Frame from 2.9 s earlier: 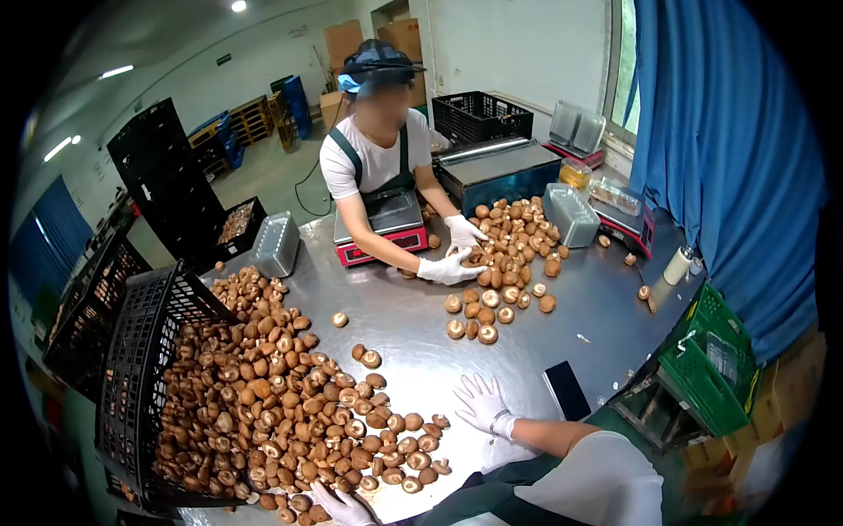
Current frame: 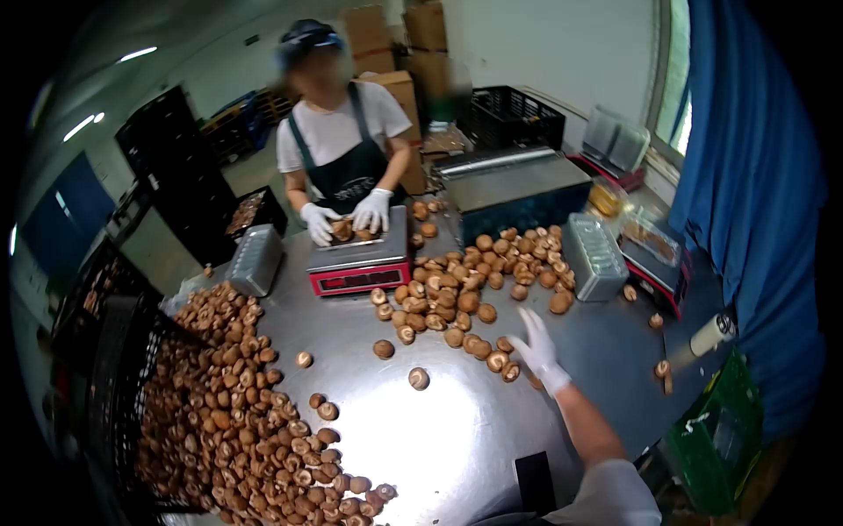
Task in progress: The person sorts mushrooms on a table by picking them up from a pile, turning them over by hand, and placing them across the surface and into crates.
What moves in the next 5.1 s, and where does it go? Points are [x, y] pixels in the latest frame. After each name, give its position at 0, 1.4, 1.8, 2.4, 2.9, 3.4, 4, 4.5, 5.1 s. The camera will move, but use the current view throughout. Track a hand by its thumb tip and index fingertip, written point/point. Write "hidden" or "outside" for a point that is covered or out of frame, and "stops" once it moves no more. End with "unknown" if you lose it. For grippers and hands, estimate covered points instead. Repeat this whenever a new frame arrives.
handful of brown mushrooms: hidden hidden hidden [249, 474] [244, 485] [251, 511] outside outside [232, 515]
brown mushroom: hidden hidden hidden [236, 502] [246, 518] hidden hidden hidden hidden
left hand: [288, 525]/outside outside outside [244, 508]/[229, 495] outside/[240, 511] outside outside outside outside
right hand: [515, 354]/[528, 323] [317, 498]/[320, 476] [300, 511]/[300, 500] [264, 481]/[243, 468] [245, 487]/[239, 464] [253, 508]/[244, 494] [266, 519]/[263, 518] outside [236, 522]/[229, 511]

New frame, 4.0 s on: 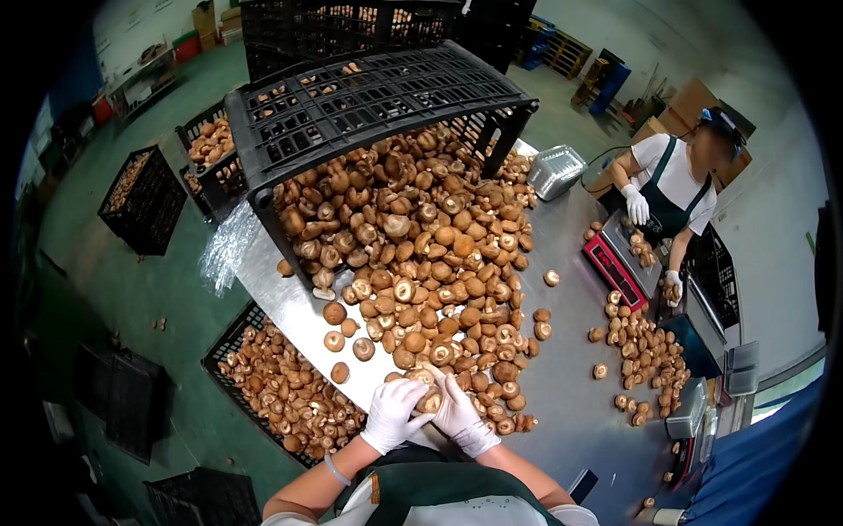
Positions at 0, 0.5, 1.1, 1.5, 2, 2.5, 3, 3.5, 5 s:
handful of brown mushrooms: [425, 389] [420, 397] [394, 336] [403, 310] [446, 348] hidden hidden hidden hidden
left hand: [431, 415]/[426, 386] [416, 397]/[406, 365] [333, 334]/[324, 317] [366, 302]/[368, 299] [417, 365]/[406, 329] [344, 377]/[334, 360] [300, 390]/[287, 372] [344, 346]/[336, 329] [387, 346]/[382, 323]
right hand: [451, 375]/[425, 365] [427, 384]/[410, 381] [394, 346]/[392, 328] [407, 308]/[399, 296] [473, 326]/[443, 327] [597, 314]/[584, 307] [433, 376]/[429, 357] [408, 358]/[401, 342] [576, 305]/[570, 297]

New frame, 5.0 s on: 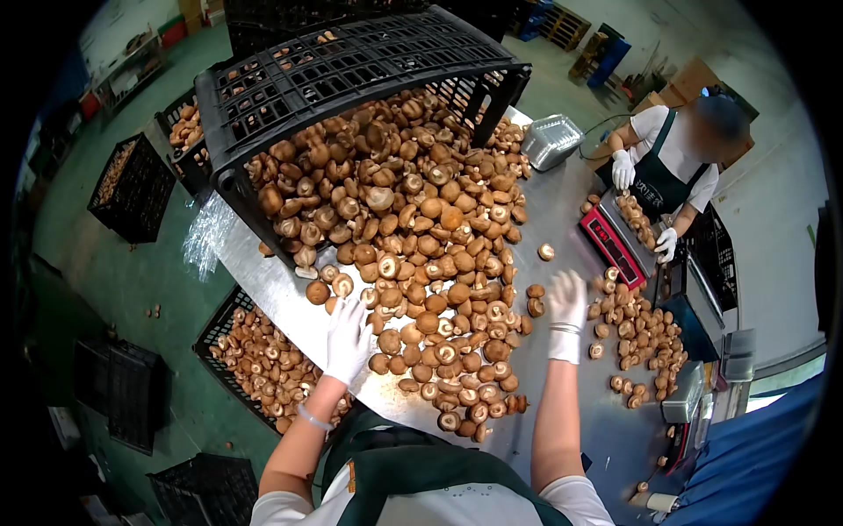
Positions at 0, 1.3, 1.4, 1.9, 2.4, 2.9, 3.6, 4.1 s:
handful of brown mushrooms: hidden hidden hidden [381, 276] [440, 309] [451, 329] [442, 354] [501, 327]
brown mushroom: hidden hidden hidden hidden [369, 327] [412, 356] [386, 360] [356, 355]
left hand: [370, 327]/[364, 302] [329, 321]/[320, 301] [329, 321]/[321, 302] [331, 321]/[323, 303] [372, 329]/[363, 306] [393, 330]/[419, 325] [372, 349]/[393, 334] [350, 366]/[350, 345]
right hand: [572, 282]/[566, 273] [392, 286]/[394, 264] [392, 247]/[401, 217] [380, 290]/[381, 264] [465, 284]/[441, 287] [482, 320]/[447, 311] [443, 343]/[422, 331] [539, 317]/[507, 313]

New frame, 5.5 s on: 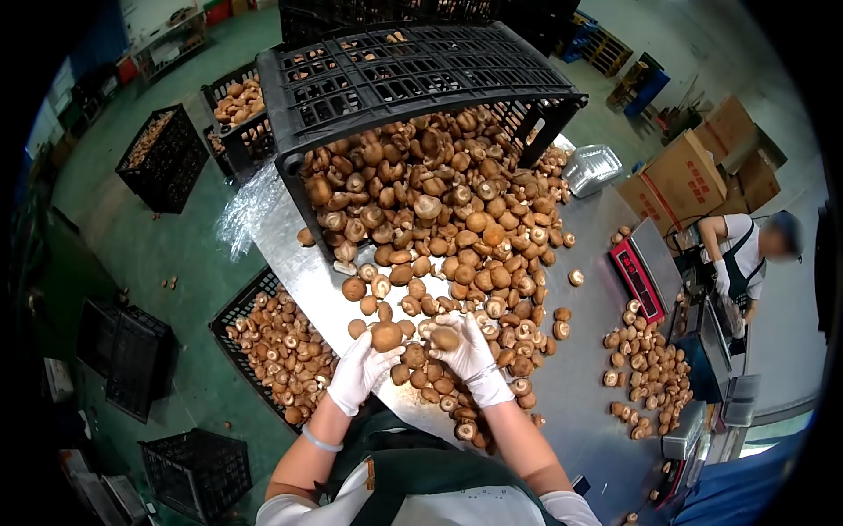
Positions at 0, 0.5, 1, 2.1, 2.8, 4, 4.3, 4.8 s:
large brown mushroom: [386, 337] [396, 370] hidden hidden hidden hidden hidden hidden
handful of brown mushrooms: [443, 337] [413, 375] [460, 367] [414, 390] hidden hidden hidden hidden
left hand: [365, 334]/[386, 327] [382, 364]/[395, 358] [400, 286]/[410, 262] [388, 385]/[391, 367] [377, 335]/[369, 321] [378, 348]/[378, 327] [408, 367]/[406, 348] [370, 352]/[363, 331]
right hand: [467, 314]/[438, 316] [396, 381]/[397, 347] [466, 349]/[443, 346] [436, 369]/[409, 365] [551, 329]/[542, 320] [564, 335]/[547, 334] [591, 344]/[581, 337] [439, 377]/[446, 346]

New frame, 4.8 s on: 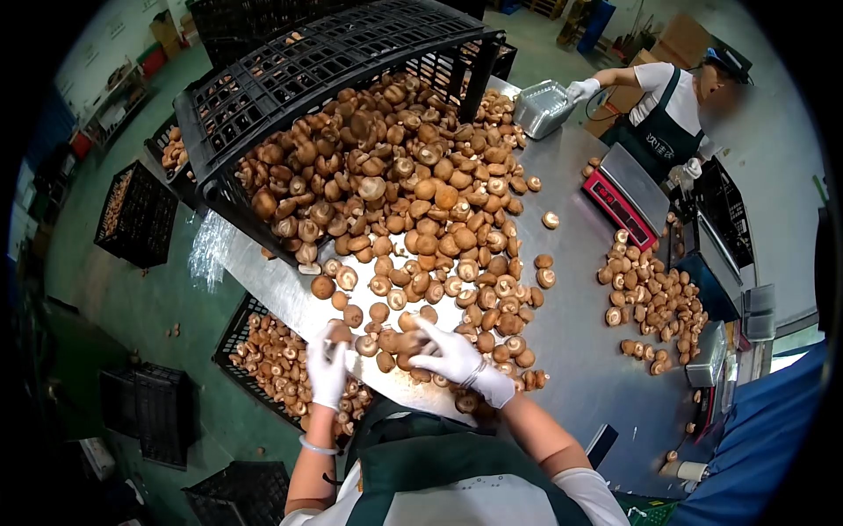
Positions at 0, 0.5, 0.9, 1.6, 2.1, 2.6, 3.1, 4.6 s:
small pale-stemmed mushroom: [339, 333] [329, 357] [330, 360] hidden hidden hidden hidden hidden
left hand: [345, 345]/[333, 326] [318, 359]/[322, 349] [322, 363]/[322, 351] [366, 370]/[355, 347] [427, 374]/[437, 345] [391, 375]/[377, 347] [386, 364]/[372, 339] [369, 355]/[391, 348]
right hand: [416, 355]/[416, 322] [390, 339]/[384, 307] [384, 365]/[377, 318] [509, 375]/[530, 338] [446, 384]/[450, 350] [449, 385]/[446, 358] [443, 344]/[448, 322] [420, 306]/[412, 285]

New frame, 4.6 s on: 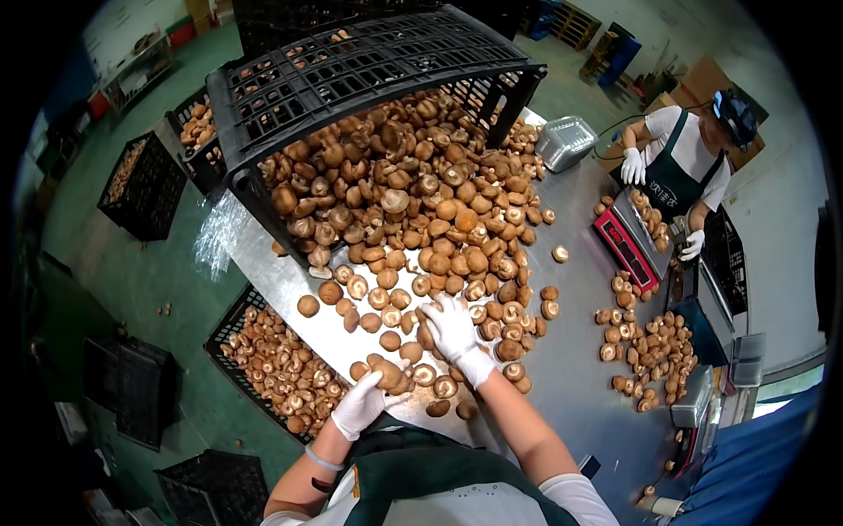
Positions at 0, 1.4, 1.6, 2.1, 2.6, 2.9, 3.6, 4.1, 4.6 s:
handful of large brown mushrooms: [386, 376] [376, 371] [383, 374] [383, 356] [378, 358] [378, 356] [370, 366] [371, 359] [405, 353]
round brown mushroom: hidden [427, 272] [439, 289] hidden hidden hidden hidden hidden hidden
few brown mushrooms: hidden hidden hidden hidden hidden [444, 220] [444, 282] [412, 273] [426, 351]
left hand: [376, 367]/[398, 362] [352, 345]/[386, 353] [365, 349]/[394, 346] [359, 340]/[392, 330] [360, 343]/[386, 332] [361, 340]/[387, 331] [348, 350]/[376, 339] [347, 344]/[378, 332] [397, 355]/[393, 330]
right hand: [428, 324]/[423, 302] [425, 280]/[430, 263] [430, 295]/[442, 279] [453, 283]/[459, 258] [455, 249]/[461, 230] [438, 232]/[442, 215] [446, 274]/[446, 269] [408, 287]/[411, 264] [433, 344]/[408, 335]

